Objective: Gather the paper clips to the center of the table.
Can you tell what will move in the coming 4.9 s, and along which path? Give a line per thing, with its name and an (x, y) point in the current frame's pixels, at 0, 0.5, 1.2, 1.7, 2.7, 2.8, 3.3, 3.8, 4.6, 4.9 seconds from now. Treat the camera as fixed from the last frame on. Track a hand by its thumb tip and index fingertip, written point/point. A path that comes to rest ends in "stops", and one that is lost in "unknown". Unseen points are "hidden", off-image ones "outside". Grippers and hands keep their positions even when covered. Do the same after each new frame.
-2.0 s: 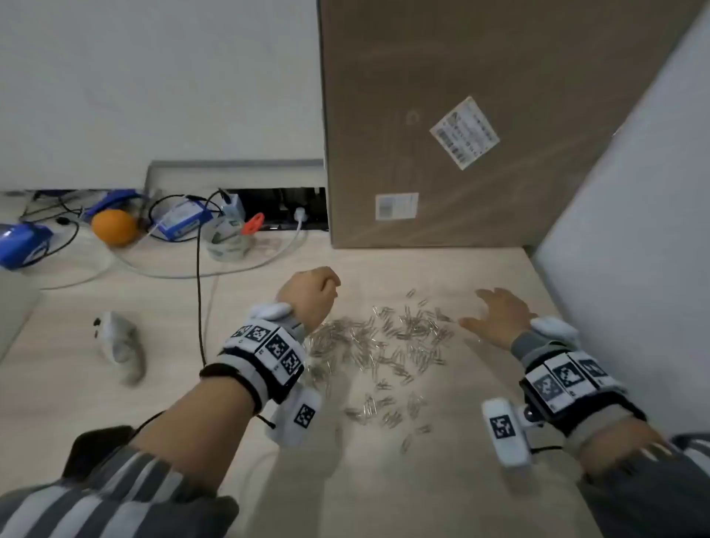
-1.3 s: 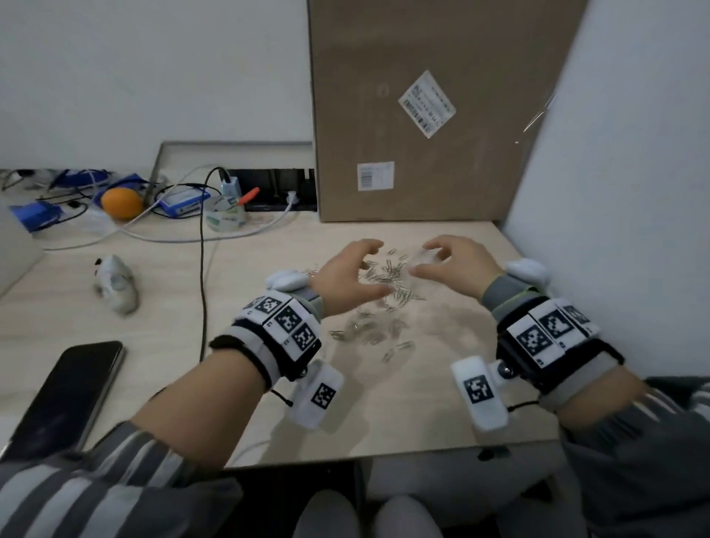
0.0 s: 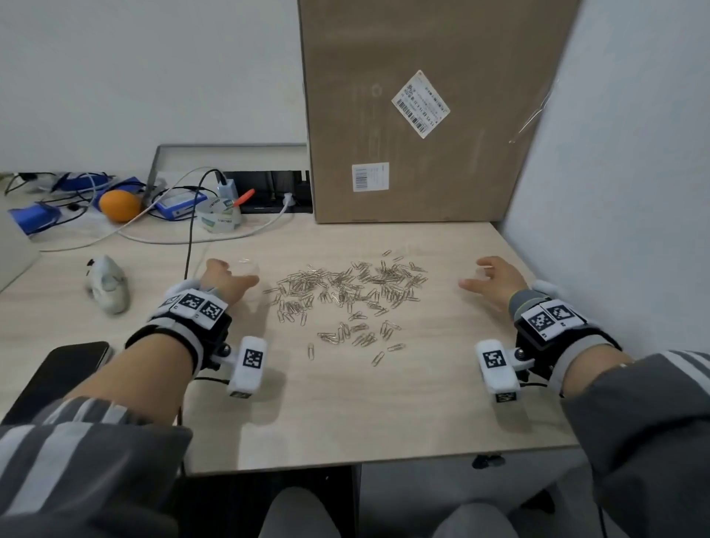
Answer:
transparent plastic cup: (244, 274) (238, 275) (230, 276) (230, 276) (230, 276) (230, 276) (230, 276) (230, 276) (230, 267) (244, 261)
pile of metal paper clips: (349, 294) (349, 294) (361, 307) (363, 308) (361, 317) stops
left hand: (258, 277)/(223, 267) (284, 238)/(257, 215) (361, 273)/(355, 279) (339, 251)/(332, 265) (290, 282)/(280, 291) (299, 290)/(283, 294) (340, 284)/(336, 289) (349, 338)/(349, 361) (251, 275)/(206, 257) (263, 259)/(237, 258)
right hand: (458, 281)/(476, 266) (445, 255)/(453, 239) (374, 288)/(367, 283) (368, 258)/(370, 253) (414, 302)/(414, 292) (409, 306)/(407, 294) (393, 283)/(382, 284) (367, 340)/(370, 359) (388, 268)/(380, 279) (383, 264)/(378, 272)

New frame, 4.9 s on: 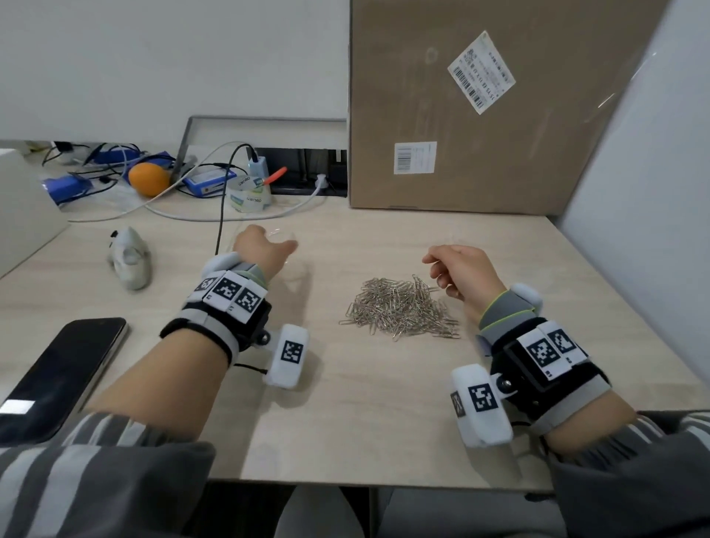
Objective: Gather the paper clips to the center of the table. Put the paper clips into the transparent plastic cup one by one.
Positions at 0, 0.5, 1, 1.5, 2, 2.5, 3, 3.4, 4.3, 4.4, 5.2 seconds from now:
transparent plastic cup: (274, 240) (380, 260) (382, 271) (388, 279) (411, 296) (392, 270) (381, 269) (381, 270) (379, 271) (380, 271) (396, 286)
left hand: (295, 238)/(267, 236) (393, 259)/(373, 239) (394, 271)/(377, 249) (404, 279)/(389, 249) (425, 304)/(416, 258) (408, 271)/(384, 235) (396, 266)/(371, 238) (396, 266)/(373, 240) (396, 266)/(372, 239) (395, 266)/(371, 238) (412, 285)/(396, 252)
right hand: (431, 251)/(426, 260) (399, 304)/(411, 286) (421, 295)/(413, 291) (428, 253)/(428, 247) (427, 237)/(433, 229) (415, 255)/(416, 251) (401, 310)/(402, 287) (416, 292)/(407, 290) (405, 284)/(415, 267) (394, 306)/(406, 281) (416, 253)/(417, 250)

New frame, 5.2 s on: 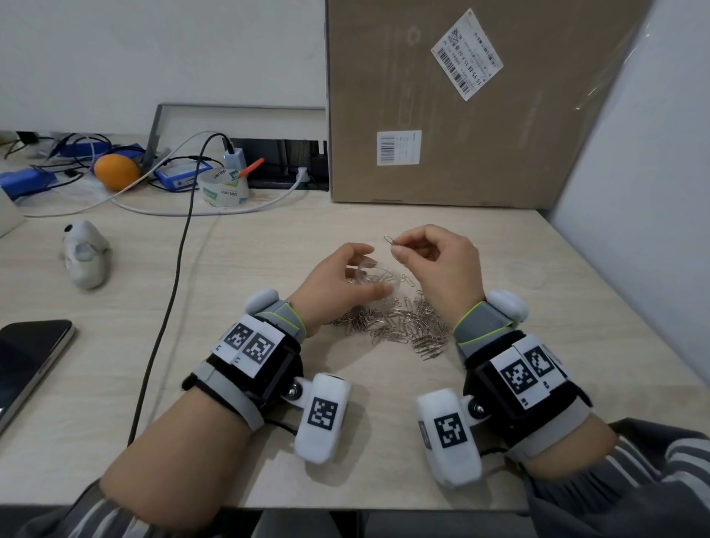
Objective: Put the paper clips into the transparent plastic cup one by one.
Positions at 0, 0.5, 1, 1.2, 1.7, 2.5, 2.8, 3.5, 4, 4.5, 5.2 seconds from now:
transparent plastic cup: (375, 284) (355, 268) (354, 269) (343, 258) (343, 256) (352, 266) (378, 283) (360, 267) (362, 269) (364, 273) (379, 278)
left hand: (391, 282)/(374, 247) (370, 263)/(348, 234) (370, 262)/(346, 234) (358, 252)/(331, 227) (358, 250)/(331, 227) (367, 260)/(344, 235) (392, 283)/(374, 246) (375, 265)/(352, 235) (377, 266)/(355, 236) (377, 268)/(357, 239) (390, 279)/(372, 242)
right hand: (394, 248)/(395, 244) (440, 265)/(430, 251) (408, 283)/(392, 281) (380, 288)/(381, 267) (373, 305)/(374, 295) (408, 259)/(405, 253) (399, 242)/(400, 234) (419, 268)/(444, 285) (399, 312)/(406, 299) (413, 273)/(413, 274) (412, 231)/(407, 252)

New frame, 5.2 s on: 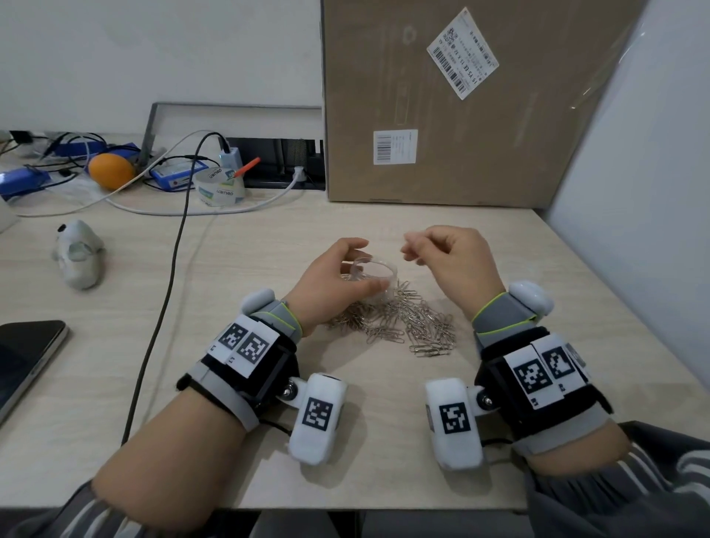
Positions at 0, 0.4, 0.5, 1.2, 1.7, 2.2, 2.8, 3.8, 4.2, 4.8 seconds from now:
transparent plastic cup: (375, 277) (359, 268) (360, 269) (358, 269) (358, 271) (384, 292) (336, 252) (287, 258) stops
pile of metal paper clips: (395, 318) (382, 313) (378, 312) (381, 316) (381, 316) (381, 316) (381, 316) (382, 315) (379, 311) (376, 306)
left hand: (386, 279)/(369, 241) (374, 266)/(352, 237) (374, 265)/(352, 237) (374, 265)/(352, 237) (374, 267)/(352, 239) (397, 299)/(388, 256) (352, 247)/(326, 222) (364, 273)/(366, 265) (343, 288)/(337, 321) (352, 258)/(366, 263)
right hand: (408, 231)/(404, 251) (404, 281)/(432, 324) (393, 280)/(415, 317) (388, 316)/(389, 299) (401, 281)/(398, 274) (403, 232)/(410, 224) (423, 231)/(416, 248) (399, 277)/(390, 290) (412, 317)/(436, 355) (406, 255)/(396, 265)

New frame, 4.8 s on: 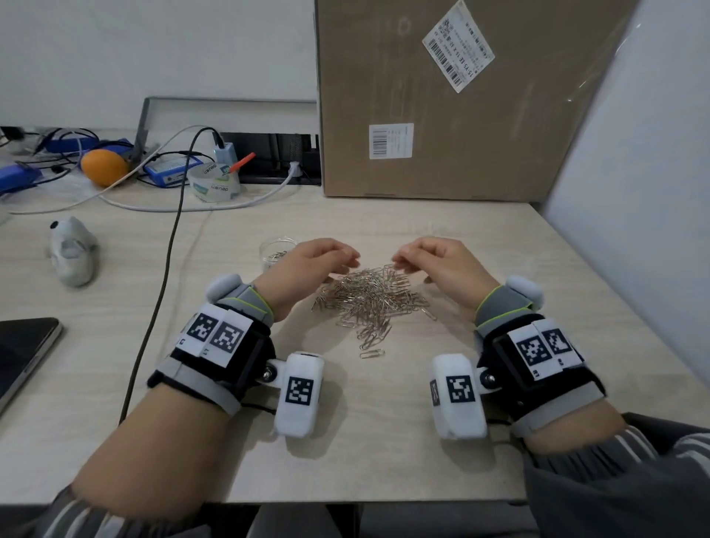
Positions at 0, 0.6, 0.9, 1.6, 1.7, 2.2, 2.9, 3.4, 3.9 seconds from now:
transparent plastic cup: (277, 253) (277, 253) (277, 253) (321, 254) (325, 253) (344, 258) (357, 261) (342, 250) (345, 251)
left hand: (348, 253)/(362, 257) (350, 264)/(370, 256) (298, 239)/(293, 209) (334, 265)/(310, 234) (338, 265)/(315, 232) (363, 271)/(341, 236) (375, 279)/(351, 234) (360, 263)/(331, 226) (362, 264)/(334, 228)
right hand: (402, 249)/(392, 259) (388, 258)/(379, 259) (366, 302)/(369, 271) (386, 292)/(380, 288) (386, 288)/(382, 284) (400, 250)/(397, 246) (385, 243)/(378, 242) (359, 321)/(360, 278) (378, 295)/(373, 288)

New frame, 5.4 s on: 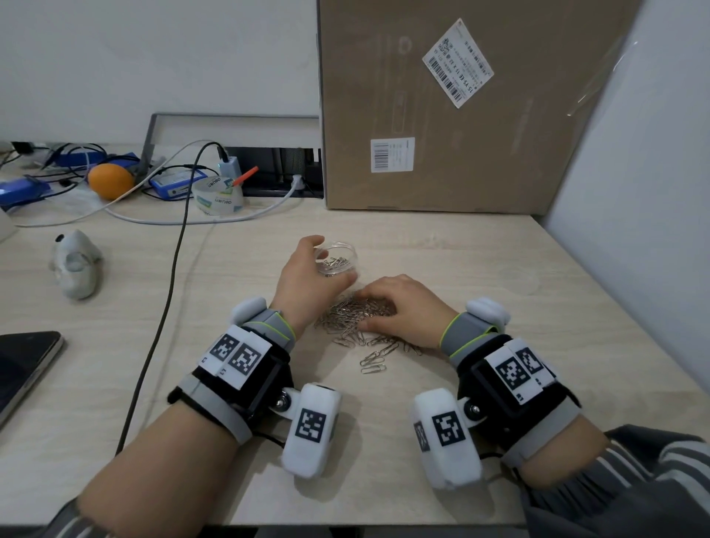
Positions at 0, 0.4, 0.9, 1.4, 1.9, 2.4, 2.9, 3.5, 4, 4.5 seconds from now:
transparent plastic cup: (336, 261) (339, 262) (348, 275) (347, 272) (327, 258) (330, 261) (369, 287) (347, 269) (349, 270) (376, 288)
left hand: (354, 269)/(322, 234) (357, 270)/(327, 236) (367, 287)/(341, 248) (366, 282)/(338, 240) (346, 265)/(310, 233) (349, 269)/(314, 236) (387, 307)/(368, 256) (367, 282)/(339, 244) (369, 284)/(343, 246) (391, 308)/(375, 255)
right hand: (356, 325)/(352, 296) (374, 309)/(368, 306) (396, 255)/(393, 253) (379, 261)/(375, 263) (346, 323)/(343, 308) (366, 300)/(362, 293) (373, 258)/(369, 250) (385, 343)/(387, 307) (398, 303)/(394, 301) (400, 246)/(402, 241)

